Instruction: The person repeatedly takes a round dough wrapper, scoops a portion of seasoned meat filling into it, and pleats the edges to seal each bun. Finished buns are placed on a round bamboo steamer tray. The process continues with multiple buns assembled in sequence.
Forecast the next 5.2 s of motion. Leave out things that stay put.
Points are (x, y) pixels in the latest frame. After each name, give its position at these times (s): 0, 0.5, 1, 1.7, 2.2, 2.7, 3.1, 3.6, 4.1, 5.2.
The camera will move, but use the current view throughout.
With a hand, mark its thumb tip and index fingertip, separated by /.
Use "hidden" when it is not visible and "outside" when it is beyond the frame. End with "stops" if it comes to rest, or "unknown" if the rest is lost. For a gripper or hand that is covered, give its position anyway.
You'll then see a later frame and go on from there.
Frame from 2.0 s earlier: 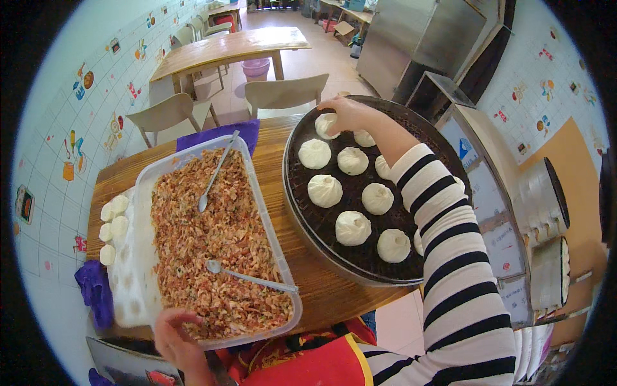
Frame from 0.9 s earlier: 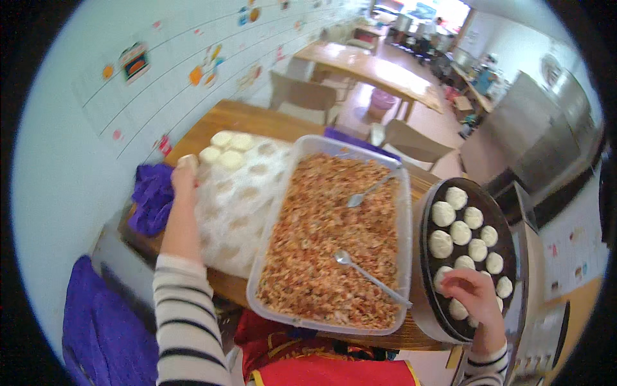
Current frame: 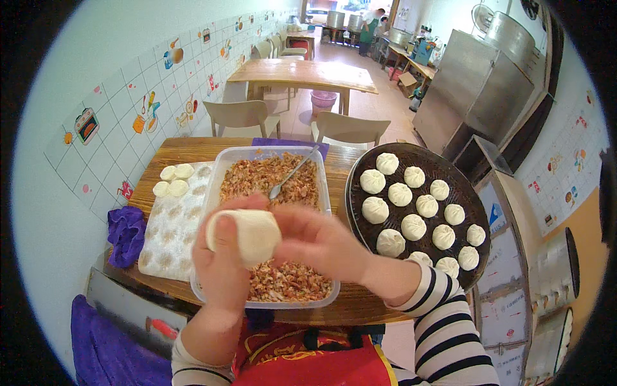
white dough wrapper / bun: (246, 236) (246, 240) (266, 253) (201, 250) (297, 326) (275, 319) (260, 235) (242, 241) (255, 247) (250, 240)
long metal spoon: (307, 259) (307, 259) (307, 259) (300, 253) (301, 262) (302, 273) (263, 238) (286, 239) (306, 240) (302, 249)
left hand: (226, 219)/(246, 200) (226, 223)/(252, 209) (238, 231)/(266, 222) (182, 243)/(187, 228) (296, 325)/(297, 319) (257, 299)/(263, 294) (256, 240)/(246, 223) (222, 230)/(228, 225) (247, 234)/(249, 229) (225, 222)/(245, 221)
right hand: (276, 241)/(266, 218) (275, 242)/(271, 223) (281, 233)/(279, 220) (290, 245)/(296, 239) (298, 267)/(275, 262) (314, 277)/(299, 272) (278, 234)/(277, 232) (326, 280)/(304, 271) (316, 248)/(308, 245) (319, 257)/(302, 244)

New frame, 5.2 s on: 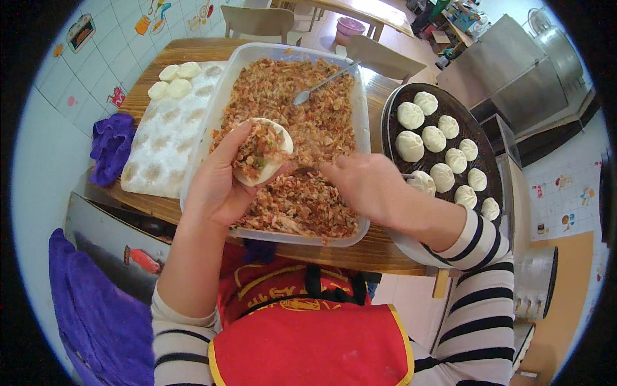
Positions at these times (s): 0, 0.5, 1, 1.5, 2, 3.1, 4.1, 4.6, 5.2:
white dough wrapper / bun: (260, 152) (254, 155) (261, 144) (276, 159) (297, 187) (302, 167) (304, 169) (305, 149) (304, 153)
long metal spoon: (326, 171) (339, 209) (303, 135) (335, 206) stops
left hand: (238, 122)/(263, 125) (255, 141)/(256, 127) (266, 138)/(263, 120) (260, 148)/(281, 129) (292, 183)/(305, 145) (295, 169)/(307, 134) (294, 164)/(305, 139) (304, 149)/(303, 122) (269, 130)/(289, 117)
right hand: (346, 185)/(328, 166) (361, 212)/(343, 208) (336, 172)/(321, 139) (316, 155)/(307, 137) (320, 180)/(314, 166) (327, 170)/(323, 152) (330, 174)/(324, 160) (332, 150)/(335, 141) (336, 150)/(331, 138)

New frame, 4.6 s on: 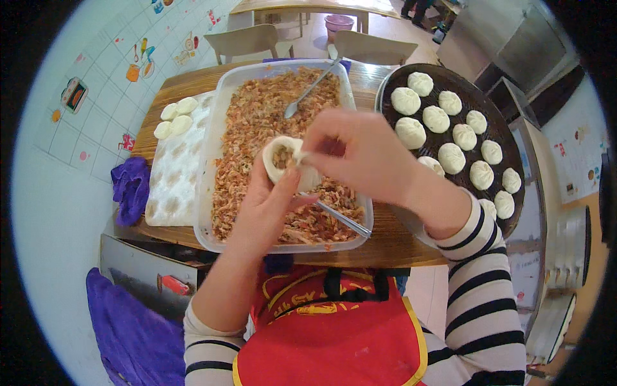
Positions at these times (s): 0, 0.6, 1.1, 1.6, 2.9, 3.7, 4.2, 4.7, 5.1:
white dough wrapper / bun: (290, 164) (286, 169) (271, 202) (267, 195) (291, 203) (445, 79) stops
left hand: (290, 164)/(287, 137) (252, 154)/(273, 136) (250, 140)/(295, 156) (247, 142)/(291, 158) (238, 155)/(310, 154) (207, 160)/(238, 160) (219, 165)/(234, 166) (227, 163)/(240, 169) (234, 165)/(247, 172)
right hand: (313, 161)/(315, 151) (316, 159)/(309, 149) (312, 205)/(288, 205) (305, 188)/(291, 180) (308, 185)/(294, 136) (440, 89)/(440, 73) (436, 106)/(448, 101) (442, 116)/(446, 103) (442, 122)/(438, 101)

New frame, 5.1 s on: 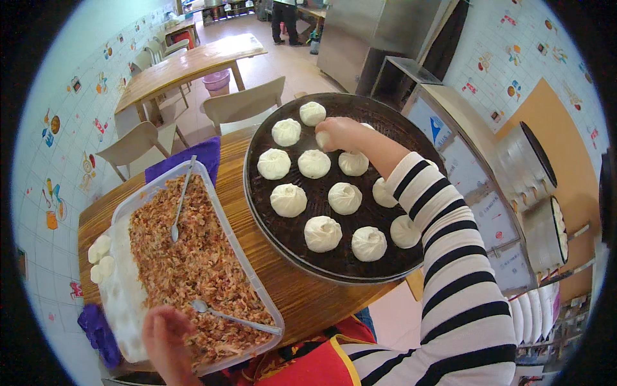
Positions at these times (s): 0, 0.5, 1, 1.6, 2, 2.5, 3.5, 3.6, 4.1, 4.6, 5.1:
white dough wrapper / bun: (106, 265) (106, 265) (111, 262) (154, 290) (174, 360) (189, 366) (188, 319) (175, 322) (118, 356) (137, 331) (139, 333)
long metal spoon: (234, 318) (234, 318) (234, 318) (234, 318) (234, 318) (234, 318) (234, 318) (234, 318) (209, 297) hidden hidden
left hand: (152, 313)/(166, 312) (73, 309)/(82, 305) (120, 259)/(105, 260) (166, 300)/(120, 254) (125, 355)/(115, 286) (119, 357)/(130, 295) (146, 317)/(169, 297) (137, 320)/(155, 299) (105, 343)/(106, 329) (118, 330)/(125, 316) (120, 328)/(126, 314)
right hand: (328, 152)/(316, 132) (346, 129)/(339, 120) (354, 224)/(343, 215) (162, 313)/(150, 288) (175, 355)/(132, 290) (186, 365)/(159, 320) (192, 300)/(181, 269) (189, 296)/(180, 267) (218, 295)/(219, 287) (203, 294)/(182, 296) (233, 310)/(198, 311)

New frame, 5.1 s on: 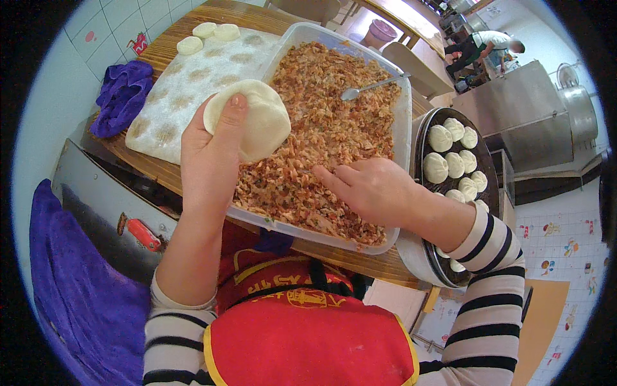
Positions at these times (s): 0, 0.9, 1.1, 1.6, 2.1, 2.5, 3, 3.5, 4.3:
white dough wrapper / bun: (249, 121) (268, 131) (302, 141) (253, 121) (264, 132) (264, 138) (309, 137) (292, 136) (307, 151)
long metal spoon: hidden (369, 163) (342, 151) (340, 174) (339, 190) (363, 172) (399, 145) (399, 172) (397, 207)
left hand: (236, 91)/(246, 92) (272, 108)/(275, 104) (316, 132)/(300, 110) (243, 96)/(250, 90) (266, 109)/(268, 103) (258, 103)/(271, 106) (331, 140)/(310, 107) (293, 111)/(299, 107) (318, 139)/(314, 126)
right hand: (350, 196)/(319, 166) (378, 178)/(360, 174) (365, 157)/(346, 145) (356, 215)/(328, 200) (369, 210)/(345, 194) (389, 228)/(375, 221) (402, 160)/(391, 146) (382, 239)/(364, 217) (410, 212)/(395, 209)

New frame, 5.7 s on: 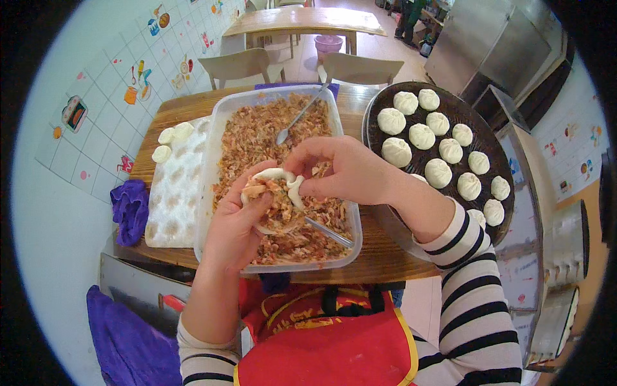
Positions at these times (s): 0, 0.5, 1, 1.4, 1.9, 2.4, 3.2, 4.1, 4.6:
white dough wrapper / bun: (274, 200) (290, 208) (296, 223) (282, 191) (290, 198) (285, 174) (287, 203) (281, 201) (291, 205)
left hand: (270, 196)/(269, 164) (287, 208)/(277, 146) (287, 209)/(302, 165) (271, 193)/(277, 169) (283, 197)/(286, 161) (249, 176)/(271, 152) (277, 200)/(266, 153) (271, 187)/(282, 173) (283, 212)/(295, 174)
right hand: (300, 193)/(297, 185) (313, 197)/(306, 184) (317, 201)/(311, 190) (310, 179)/(302, 170) (307, 189)/(306, 180) (313, 165)/(311, 157) (304, 192)/(296, 181) (302, 200)/(300, 187) (309, 195)/(307, 186)

